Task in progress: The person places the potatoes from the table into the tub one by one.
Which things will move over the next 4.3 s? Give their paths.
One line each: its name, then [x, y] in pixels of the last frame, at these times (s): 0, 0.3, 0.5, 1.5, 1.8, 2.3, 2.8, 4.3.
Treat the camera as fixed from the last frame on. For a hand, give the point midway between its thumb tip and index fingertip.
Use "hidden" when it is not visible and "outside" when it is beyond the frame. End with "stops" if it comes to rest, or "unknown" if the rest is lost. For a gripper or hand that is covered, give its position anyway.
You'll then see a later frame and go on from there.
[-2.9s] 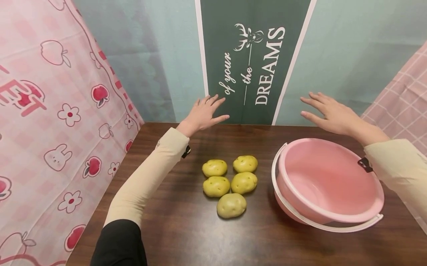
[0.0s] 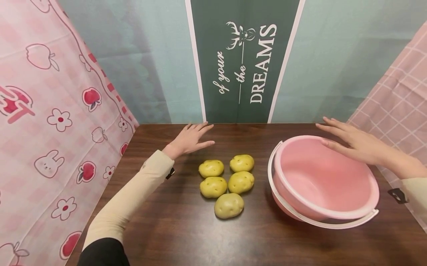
left hand: [217, 134] [217, 136] [217, 137] [218, 147] [218, 150] [219, 154] [220, 158] [224, 168]
right hand: [329, 135] [330, 138] [331, 140] [333, 145] stops

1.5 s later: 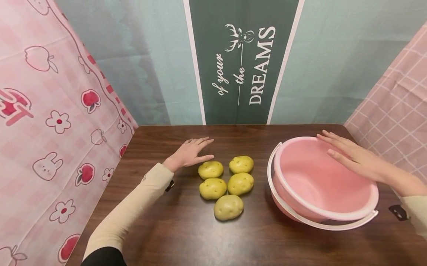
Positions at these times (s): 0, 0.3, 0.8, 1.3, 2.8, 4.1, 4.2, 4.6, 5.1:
yellow potato: [211, 170] [211, 170] [211, 170] [211, 170] [213, 170] [219, 168] [219, 168] [221, 167] [226, 166]
left hand: [217, 148] [218, 151] [218, 156] [219, 160] [223, 169] [230, 168] [231, 168] [233, 168] [237, 167]

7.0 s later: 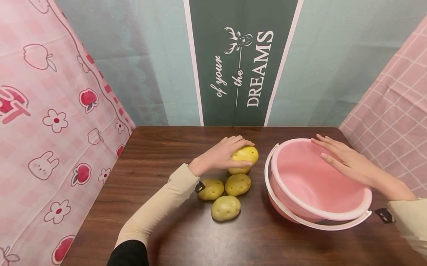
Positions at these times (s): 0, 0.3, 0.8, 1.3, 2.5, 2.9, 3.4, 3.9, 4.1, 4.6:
yellow potato: [245, 156] [248, 154] [253, 153] [256, 152] [267, 151] [272, 152] [281, 152] [288, 153] [291, 154] [297, 156]
left hand: [257, 156] [260, 154] [266, 152] [270, 151] [282, 152] [287, 152] [295, 152] [302, 153] [305, 156] [312, 157]

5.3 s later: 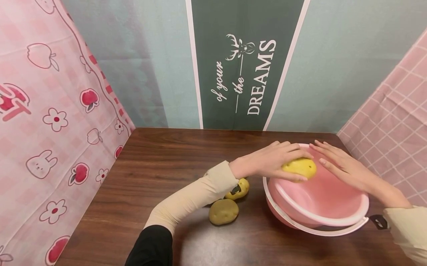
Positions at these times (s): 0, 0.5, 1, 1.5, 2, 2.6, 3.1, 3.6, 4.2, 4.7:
yellow potato: [300, 168] [299, 188] stops
left hand: [315, 171] [309, 165] [295, 163] [287, 162] [280, 162] [271, 160] [266, 158] [262, 158] [258, 157] [256, 157]

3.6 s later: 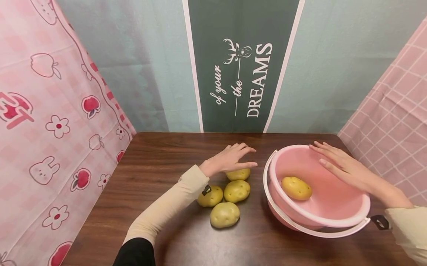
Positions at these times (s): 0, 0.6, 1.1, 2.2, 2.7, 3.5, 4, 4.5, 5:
left hand: [261, 159] [258, 158] [256, 159] [252, 166] [250, 170] stops

